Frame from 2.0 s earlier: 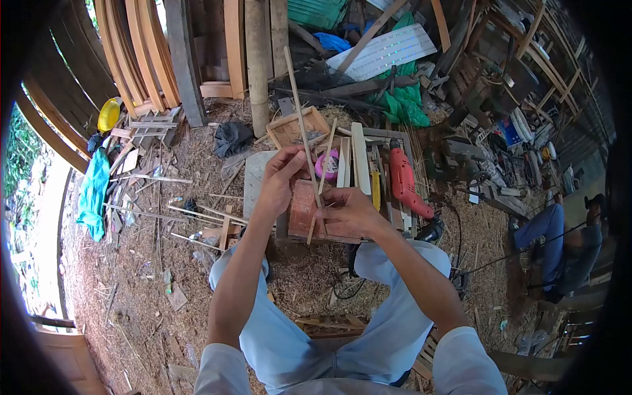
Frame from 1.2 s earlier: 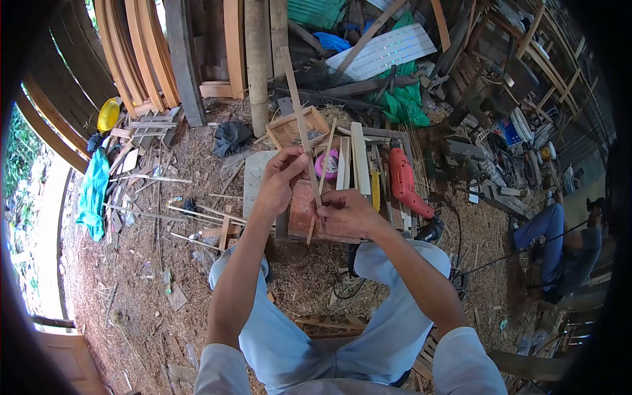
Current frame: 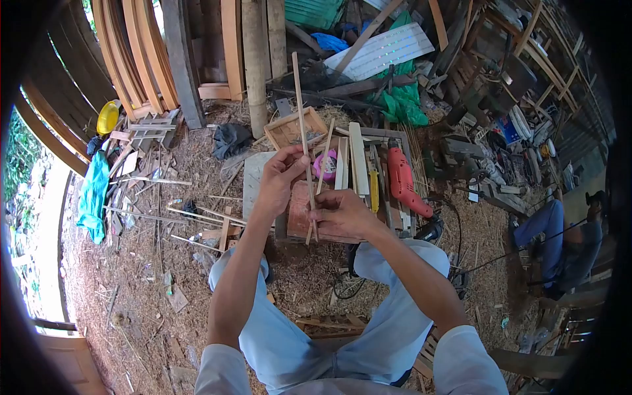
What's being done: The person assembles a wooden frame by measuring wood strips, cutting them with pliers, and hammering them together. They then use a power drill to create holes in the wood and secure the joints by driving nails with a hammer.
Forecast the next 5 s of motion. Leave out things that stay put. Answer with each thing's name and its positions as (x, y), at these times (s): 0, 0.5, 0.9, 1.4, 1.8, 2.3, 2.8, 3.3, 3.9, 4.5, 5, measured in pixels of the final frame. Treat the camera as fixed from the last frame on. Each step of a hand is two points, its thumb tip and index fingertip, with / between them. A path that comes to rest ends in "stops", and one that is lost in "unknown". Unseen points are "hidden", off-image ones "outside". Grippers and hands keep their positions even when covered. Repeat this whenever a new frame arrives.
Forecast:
long thin wood strip: (306, 146) (294, 158) (295, 166) (313, 183) (317, 186) (325, 196) (317, 191) (311, 179) (306, 175) (311, 176) (315, 171)
thin wood strip: (320, 182) (320, 182) (326, 179) (333, 183) (331, 184) (331, 186) (321, 182) (316, 170) (310, 166) (317, 165) (318, 164)
wide pale wood slat: (342, 165) (342, 165) (342, 165) (342, 165) (342, 165) (347, 166) (345, 163) (344, 163) (345, 184) (350, 177) (347, 172)
wide pale wood slat: (358, 160) (358, 160) (358, 160) (358, 160) (361, 152) (355, 154) (353, 155) (353, 163) (351, 176) (366, 163) (365, 156)
pale wood slat with ridge: hidden hidden hidden hidden hidden hidden hidden (345, 166) (342, 188) (341, 194) (341, 194)
left hand: (303, 154)/(305, 148) (291, 154)/(294, 149) (292, 159)/(294, 155) (312, 175)/(311, 172) (318, 183)/(314, 174) (329, 193)/(322, 173) (317, 193)/(310, 171) (312, 187)/(303, 167) (310, 178)/(300, 172) (312, 175)/(311, 173) (322, 174)/(313, 158)
right hand: (313, 213)/(313, 207) (315, 214)/(314, 204) (318, 208)/(321, 201) (327, 202)/(337, 190) (358, 176)/(367, 170) (351, 179)/(366, 163) (346, 187)/(366, 156) (342, 180)/(368, 164) (345, 196)/(353, 190) (354, 174)/(355, 173) (351, 175)/(352, 167)

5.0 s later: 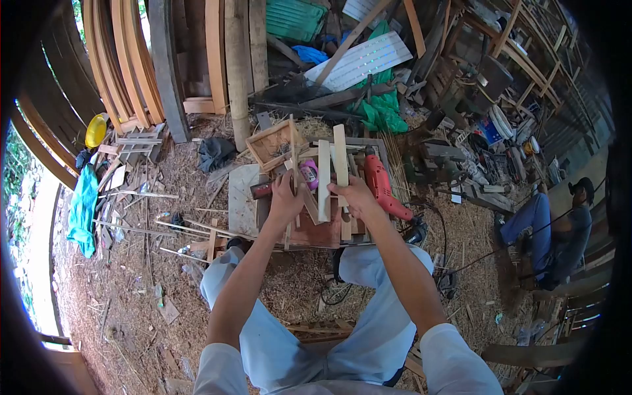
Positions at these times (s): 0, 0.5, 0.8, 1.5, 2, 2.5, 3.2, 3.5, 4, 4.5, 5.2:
thin wood strip: (296, 174) (286, 190) stops
wide pale wood slat: (324, 181) (315, 182) (295, 178) (304, 179) (303, 181) (281, 201) (277, 200) (275, 198) (278, 201) (275, 210) (273, 201)
wide pale wood slat: (341, 164) (330, 159) (326, 164) (317, 170) stops
short thin wood strip: hidden hidden (301, 176) hidden hidden (287, 201) (285, 199) (282, 197) (285, 200) (281, 211) (279, 200)
green and yellow pliers: (352, 174) (352, 174) (352, 174) (352, 174) (353, 187) (354, 193) (340, 175) (328, 183) (330, 172) (306, 169) (308, 180)
left hand: (301, 183)/(291, 168) (311, 174)/(310, 167) (288, 164)/(299, 162) (309, 178)/(304, 179) (306, 180)/(299, 177) (287, 174)/(289, 179) (284, 169)/(292, 171) (283, 171)/(290, 168) (290, 176)/(296, 176) (293, 182)/(297, 185) (293, 191)/(289, 174)
right hand: (329, 183)/(330, 176) (331, 168)/(335, 155) (328, 171)/(333, 158) (311, 171)/(312, 166) (323, 158)/(323, 154) (342, 184)/(360, 176) (350, 163)/(340, 156) (352, 163)/(337, 158) (337, 174)/(346, 151) (333, 176)/(332, 161) (310, 193)/(317, 191)

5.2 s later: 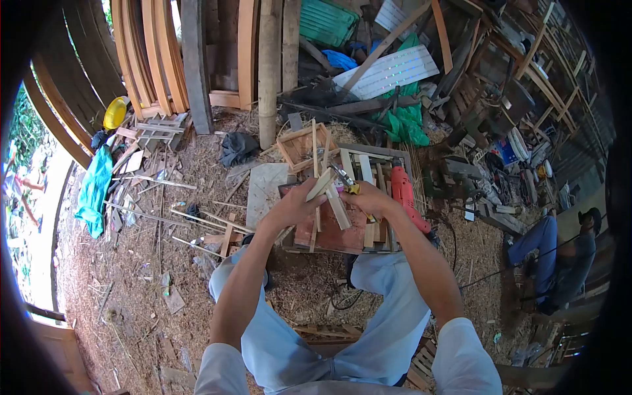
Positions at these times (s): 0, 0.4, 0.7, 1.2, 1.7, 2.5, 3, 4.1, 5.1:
wide pale wood slat: (305, 202) (296, 209) (281, 194) (274, 176) (263, 169) (263, 167) (273, 162) (270, 188) (274, 180)
short thin wood strip: (310, 201) (301, 213) (288, 190) (283, 166) (268, 158) (267, 164) (275, 157) (271, 182) (274, 174)
green and yellow pliers: (352, 186) (339, 181) (351, 165) (316, 144) (326, 190) (330, 192) (338, 176) (321, 167) (324, 168)
left hand: (325, 194)/(322, 177) (322, 193)/(317, 177) (298, 174)/(296, 168) (277, 157)/(280, 155) (252, 150)/(260, 148) (250, 145)/(254, 141) (286, 157)/(286, 160) (283, 167)/(280, 166) (293, 160)/(297, 162)
right hand: (340, 197)/(346, 197) (346, 186)/(350, 175) (336, 166)/(338, 172) (321, 149)/(325, 133) (321, 194)/(332, 178) (311, 181)/(314, 188) (330, 177)/(334, 170) (336, 180)/(339, 165) (325, 179)/(331, 172)

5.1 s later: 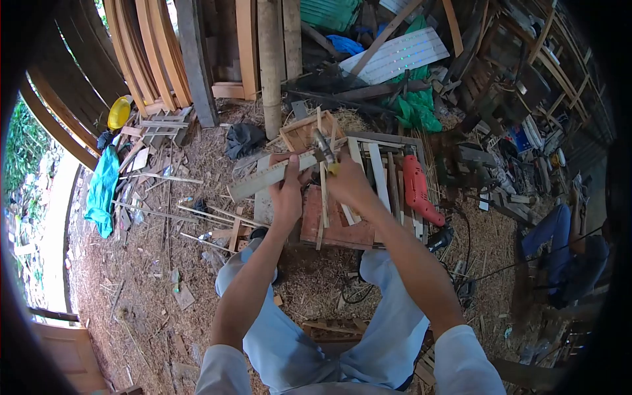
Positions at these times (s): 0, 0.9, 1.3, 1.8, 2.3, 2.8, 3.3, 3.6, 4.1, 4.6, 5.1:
long thin wood strip: (323, 174) (323, 174) (323, 174) (323, 174) (323, 174) (323, 174) (323, 174) (321, 166) (340, 158) (307, 137) (305, 133)
wide pale wood slat: (274, 176) (266, 146) (276, 140) (286, 130) (309, 161) (289, 194) (292, 185) (290, 186) (286, 207) (324, 198) (330, 195)
short thin wood strip: (274, 169) (267, 140) (327, 122) (346, 141) stops
green and yellow pliers: (330, 160) (309, 125) (350, 136) (392, 161) (385, 192) (389, 192) stops
left hand: (293, 154)/(298, 155) (278, 137)/(278, 133) (274, 133)/(278, 128) (274, 129)/(292, 121) (307, 157)/(308, 159) (290, 172)/(295, 173) (297, 157)/(304, 148) (282, 150)/(285, 134) (283, 154)/(295, 152) (334, 183)/(334, 169) (338, 185)/(339, 164)
right hand: (330, 171)/(337, 164) (300, 139)/(308, 126) (339, 143)/(350, 135) (377, 163)/(393, 154) (378, 176)/(395, 162) (373, 183)/(373, 179) (339, 170)/(342, 168) (314, 194)/(329, 177) (343, 179)/(344, 173) (354, 176)/(345, 164) (362, 192)/(349, 169)

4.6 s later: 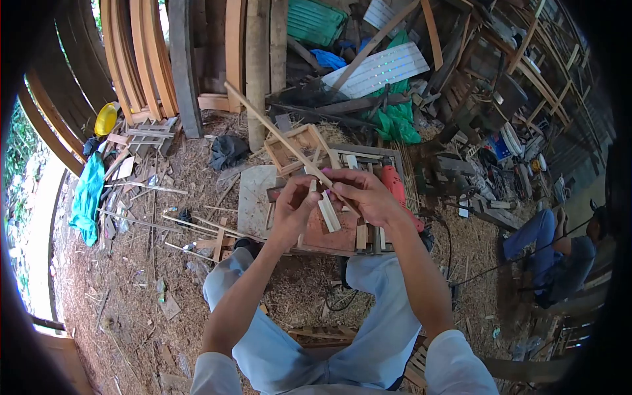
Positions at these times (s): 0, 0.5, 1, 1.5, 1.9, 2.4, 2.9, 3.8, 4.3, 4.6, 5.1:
long thin wood strip: (291, 148) (290, 145) (270, 146) (260, 174) (245, 196) (272, 146) (314, 121) (279, 209) (287, 215) (283, 217) (295, 217)
wide pale wood slat: (307, 205) (312, 203) (313, 194) (316, 198) (321, 202) (292, 212) (297, 209) (290, 205) (317, 190) stops
pale wood slat with ridge: (327, 205) (327, 205) (327, 205) (327, 205) (327, 205) (327, 205) (323, 196) (344, 186) stops
left hand: (317, 190)/(316, 178) (320, 192)/(321, 173) (319, 193)/(316, 177) (321, 200)/(321, 179) (329, 200)/(327, 177) (310, 212)/(304, 200) (317, 203)/(306, 196) (336, 207)/(336, 189) (329, 228)/(336, 210) (324, 229)/(334, 218) (329, 222)/(339, 207)
right hand: (335, 185)/(326, 174) (342, 199)/(331, 178) (342, 193)/(341, 193) (350, 186)/(338, 181) (345, 185)/(336, 184) (349, 179)/(341, 179) (372, 169)/(363, 167) (342, 226)/(341, 225) (348, 228)/(349, 220) (355, 208)/(358, 203) (372, 171)/(375, 170)

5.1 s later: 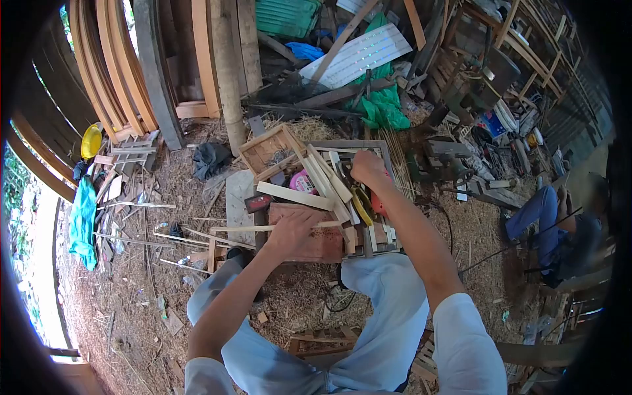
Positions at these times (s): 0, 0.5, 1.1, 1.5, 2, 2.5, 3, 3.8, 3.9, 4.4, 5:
long thin wood strip: (275, 227) (272, 228) (210, 200) (212, 197) (216, 199) (229, 202) (246, 231) (249, 228) (249, 228) (249, 230) (255, 230)
wooden-handled hammer: (369, 188) (369, 135) (303, 147) (283, 146) (282, 145) (293, 143) (350, 222) (341, 236) (340, 236) (345, 240) (339, 244)
left hand: (312, 229)/(321, 212) (316, 234)/(324, 221) (254, 187)/(255, 179) (262, 186)/(262, 179) (266, 192)/(266, 184) (275, 201)/(277, 192) (296, 236)/(305, 226) (306, 231)/(314, 220) (306, 231)/(313, 220) (306, 221)/(309, 211) (302, 216)/(305, 210)
right hand: (355, 167)/(360, 165) (363, 102)/(368, 109) (287, 145)/(298, 137) (280, 145)/(282, 141) (279, 145)/(281, 141) (275, 141)/(281, 136) (332, 222)/(334, 219) (317, 224)/(323, 220) (315, 223)/(322, 219) (318, 219)/(322, 218) (321, 232)/(325, 224)

